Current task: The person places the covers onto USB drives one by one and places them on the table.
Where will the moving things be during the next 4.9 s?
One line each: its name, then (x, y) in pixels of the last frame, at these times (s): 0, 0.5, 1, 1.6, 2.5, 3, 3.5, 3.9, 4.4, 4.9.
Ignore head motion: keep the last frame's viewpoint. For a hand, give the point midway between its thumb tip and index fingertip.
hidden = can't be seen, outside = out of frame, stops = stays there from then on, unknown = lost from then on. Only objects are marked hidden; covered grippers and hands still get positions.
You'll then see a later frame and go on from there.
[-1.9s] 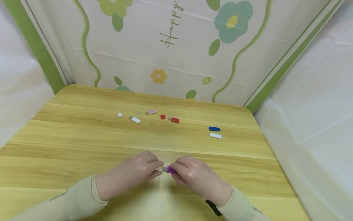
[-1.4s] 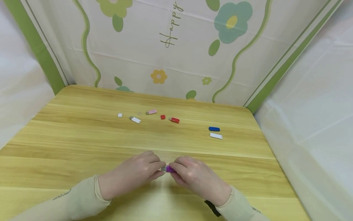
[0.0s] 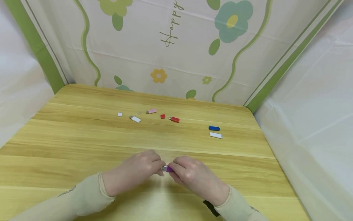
purple USB drive: (169, 169) (171, 169) (175, 170) (183, 168) (201, 162) (211, 154) (219, 147) (220, 145) (220, 144) hidden
clear USB cap: (164, 169) (167, 169) (171, 170) (179, 168) (196, 162) (207, 155) (215, 148) (217, 145) hidden hidden
left hand: (161, 174) (162, 173) (167, 175) (175, 173) (195, 167) (205, 159) (212, 148) (215, 147) (217, 142) (218, 143)
right hand: (170, 172) (171, 173) (175, 173) (183, 171) (199, 166) (209, 157) (217, 150) (219, 147) stops

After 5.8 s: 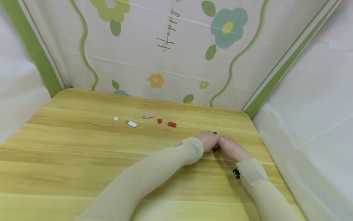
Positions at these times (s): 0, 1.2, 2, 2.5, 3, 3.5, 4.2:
left hand: (214, 150) (172, 123) (159, 123) (160, 119) (159, 122) stops
right hand: (217, 151) (184, 129) (169, 126) stops

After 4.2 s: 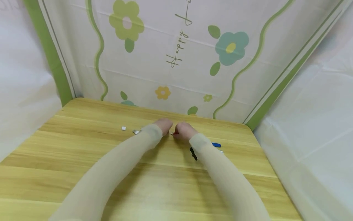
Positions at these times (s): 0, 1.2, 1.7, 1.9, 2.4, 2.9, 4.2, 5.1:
red USB drive: (175, 134) (182, 156) (178, 171) (176, 173) (174, 175) (173, 176) (172, 173) (174, 169)
red USB cap: hidden (166, 153) (163, 169) (164, 171) (164, 174) (165, 175) (167, 173) (167, 168)
left hand: (166, 132) (165, 157) (161, 173) (161, 175) (162, 178) (162, 177) (165, 174) (167, 172)
right hand: (175, 137) (181, 161) (177, 175) (175, 177) (172, 180) (171, 179) (169, 176) (171, 174)

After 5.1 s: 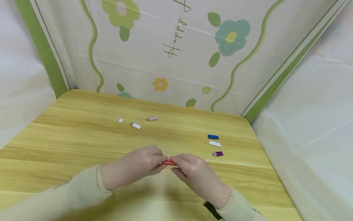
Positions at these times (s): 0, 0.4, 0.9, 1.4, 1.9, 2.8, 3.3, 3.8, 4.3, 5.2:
red USB drive: (173, 163) (173, 163) (174, 164) (175, 163) (178, 148) (181, 127) (182, 127) (183, 127) (182, 127) (180, 129)
red USB cap: (165, 163) (166, 163) (167, 163) (168, 159) (170, 148) (178, 127) (178, 127) (179, 127) (178, 127) (176, 128)
left hand: (165, 166) (166, 168) (167, 169) (165, 163) (169, 154) (175, 131) (175, 129) (175, 128) (175, 128) (159, 118)
right hand: (169, 169) (168, 166) (168, 166) (167, 165) (171, 153) (178, 132) (179, 130) (179, 130) (179, 131) (175, 124)

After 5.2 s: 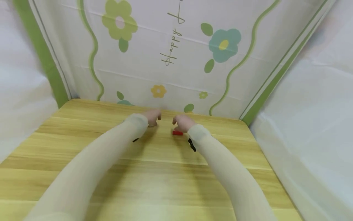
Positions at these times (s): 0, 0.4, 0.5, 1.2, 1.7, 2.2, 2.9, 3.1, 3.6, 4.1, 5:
pink USB drive: (152, 124) (152, 124) (152, 124) (149, 126) (152, 129) (160, 130) (173, 150) (173, 159) (172, 172) (169, 175) (167, 175)
clear USB cap: hidden hidden hidden hidden hidden hidden (150, 145) (151, 152) (159, 170) (160, 173) (159, 173)
left hand: (158, 123) (142, 122) (140, 123) (138, 127) (137, 126) (139, 127) (148, 147) (150, 155) (156, 172) (156, 175) (159, 175)
right hand: (173, 128) (162, 125) (156, 125) (149, 127) (154, 132) (161, 134) (172, 154) (173, 162) (172, 175) (169, 178) (167, 179)

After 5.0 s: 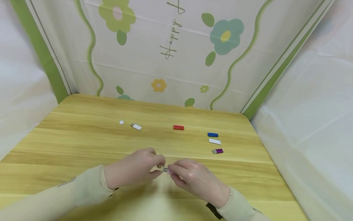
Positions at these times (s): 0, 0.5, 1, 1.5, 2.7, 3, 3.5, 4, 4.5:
pink USB drive: (169, 171) (168, 171) (169, 169) (170, 168) (170, 165) (171, 161) (176, 153) (178, 142) (176, 136)
clear USB cap: (161, 169) (160, 169) (162, 168) (165, 167) (167, 164) (168, 162) (172, 153) (175, 142) (173, 136)
left hand: (160, 171) (160, 172) (161, 171) (163, 171) (166, 169) (167, 165) (173, 156) (173, 144) (171, 137)
right hand: (169, 175) (168, 174) (169, 173) (169, 171) (169, 166) (170, 164) (174, 157) (175, 146) (174, 138)

